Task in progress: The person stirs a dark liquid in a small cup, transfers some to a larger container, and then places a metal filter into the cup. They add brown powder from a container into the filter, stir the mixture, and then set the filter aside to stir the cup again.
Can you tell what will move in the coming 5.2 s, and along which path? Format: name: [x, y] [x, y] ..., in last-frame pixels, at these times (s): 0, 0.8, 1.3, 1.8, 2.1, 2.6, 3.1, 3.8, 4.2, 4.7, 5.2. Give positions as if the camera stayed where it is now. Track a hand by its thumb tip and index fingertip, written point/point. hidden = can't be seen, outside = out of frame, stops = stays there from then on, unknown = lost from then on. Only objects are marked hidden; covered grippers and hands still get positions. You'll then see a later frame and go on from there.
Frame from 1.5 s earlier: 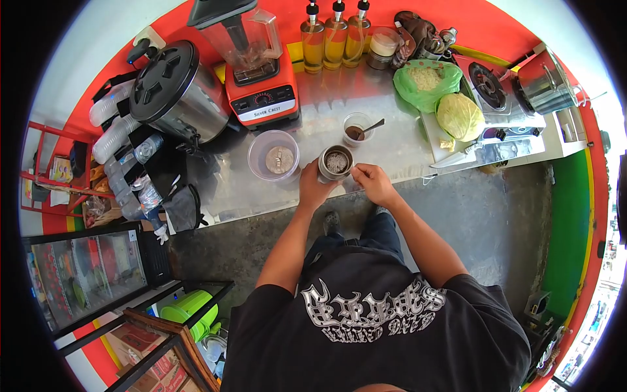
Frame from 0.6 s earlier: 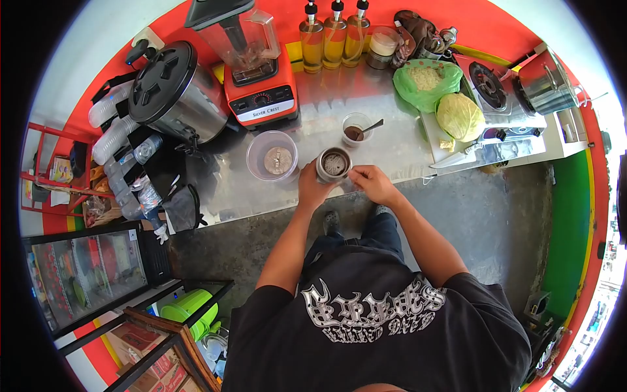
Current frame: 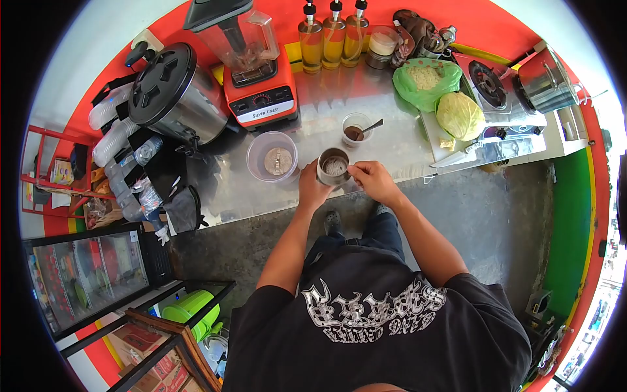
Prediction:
left hand: [341, 179]/[328, 157] [342, 178]/[326, 159] [341, 178]/[328, 157] [342, 179]/[330, 161] [341, 178]/[329, 159] [343, 179]/[328, 158] [342, 178]/[329, 160] [342, 178]/[329, 159] [341, 178]/[326, 160] [341, 186]/[317, 156] [318, 193]/[308, 176]
right hand: [349, 165]/[356, 179] [346, 165]/[353, 177] [350, 169]/[356, 181] [353, 171]/[358, 183] [351, 170]/[356, 182] [348, 167]/[352, 175] [347, 166]/[356, 177] [349, 169]/[355, 181] [347, 170]/[355, 182] [344, 169]/[345, 173] [356, 166]/[356, 164]

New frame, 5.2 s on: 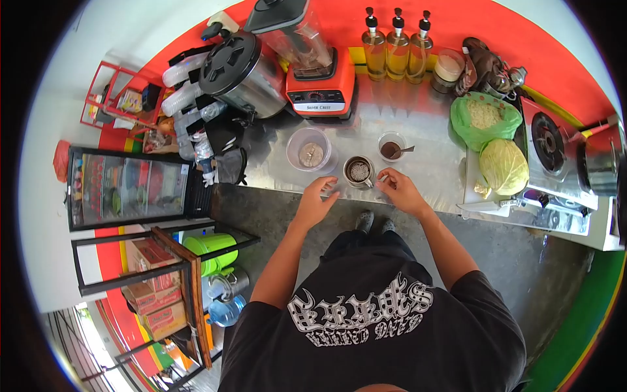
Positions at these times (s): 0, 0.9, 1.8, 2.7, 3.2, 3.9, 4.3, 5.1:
metal coffee filter with handle: [359, 171] [359, 171] [361, 165] [300, 148] [303, 144] [282, 144] [268, 142] [261, 128]
translucent round plastic container: [309, 150] [309, 150] [309, 150] [308, 156] [309, 155] [295, 155] [281, 152] [270, 140]
round metal filter press disc: [311, 155] [313, 157] [354, 161] [303, 150] [307, 145] [287, 144] [274, 142] [268, 130]
left hand: [338, 192]/[335, 175] [313, 155]/[312, 149] [356, 165]/[357, 159] [315, 172]/[285, 132] [323, 168]/[294, 133] [305, 166]/[279, 144] [291, 162]/[270, 142] [266, 153]/[252, 125]
right hand: [377, 181]/[380, 179] [370, 182]/[372, 185] [374, 177]/[372, 181] [318, 149]/[321, 156] [301, 174]/[318, 119] [288, 172]/[293, 128] [274, 167]/[281, 125] [265, 153]/[280, 109]

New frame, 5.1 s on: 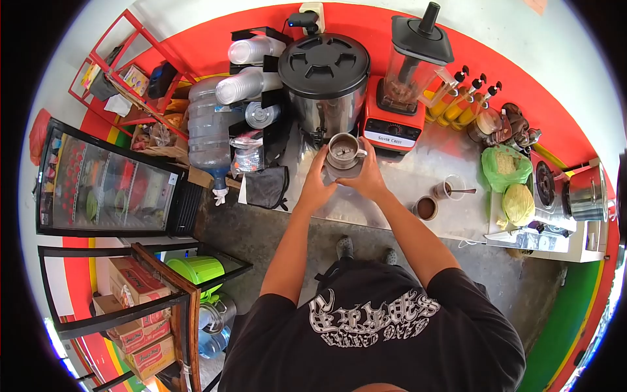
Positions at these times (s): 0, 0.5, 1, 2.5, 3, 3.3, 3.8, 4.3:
metal coffee filter with handle: [343, 150] [338, 157] [302, 168] [296, 161] stops
translucent round plastic container: [343, 165] [340, 170] [309, 179] [305, 173] stops
round metal filter press disc: [343, 153] [339, 158] [305, 169] hidden hidden hidden hidden hidden
small clear plastic cup: [451, 188] [451, 188] [451, 188] [451, 188] [450, 188] [459, 175] [440, 194] [430, 211]
metal spoon: [462, 191] [462, 191] [462, 191] [462, 191] [460, 190] [460, 177] [456, 188] [442, 209]
left hand: [337, 179]/[325, 143] [333, 185]/[320, 153] [308, 195]/[286, 167] [438, 186]/[435, 168] [446, 200]/[449, 173] [455, 196]/[461, 163] [442, 206]/[438, 174] [430, 220]/[429, 191]
right hand: [338, 179]/[364, 134] [333, 186]/[360, 141] [312, 197]/[329, 155] [467, 204]/[477, 192] [457, 186]/[459, 178] [462, 176]/[460, 167] [462, 185]/[459, 178] [450, 210]/[446, 205]

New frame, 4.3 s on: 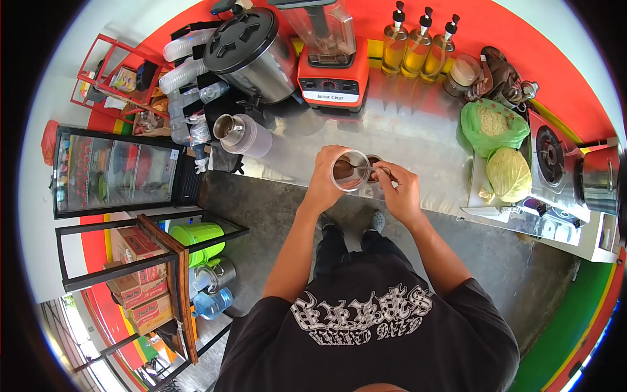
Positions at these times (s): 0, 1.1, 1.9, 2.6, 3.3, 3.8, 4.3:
metal spoon: [364, 168] [400, 162] [410, 168] [410, 167] [412, 168] [414, 169] [416, 172]
right hand: [378, 170]/[374, 163] [433, 163]/[424, 160] [439, 169]/[430, 166] [437, 169]/[429, 165] [439, 169]/[431, 165] stops

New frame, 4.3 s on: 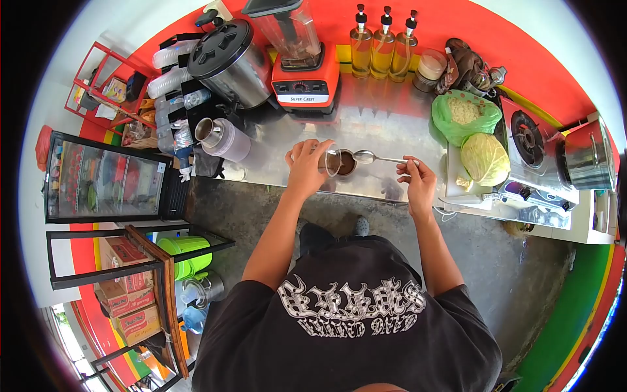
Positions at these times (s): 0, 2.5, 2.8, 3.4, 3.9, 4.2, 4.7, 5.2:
small clear plastic cup: hidden [322, 152] [322, 150] [322, 148] [327, 154] [324, 152] [304, 152] [291, 161]
metal spoon: [384, 159] [382, 161] [384, 160] [388, 159] [385, 156] [377, 156] [356, 158] [353, 159]
right hand: [410, 158]/[402, 155] [408, 160]/[400, 158] [409, 160]/[401, 157] [414, 158]/[406, 155] [411, 155]/[402, 152] [399, 153]/[392, 150] [365, 159]/[363, 152] [357, 156]/[355, 153]

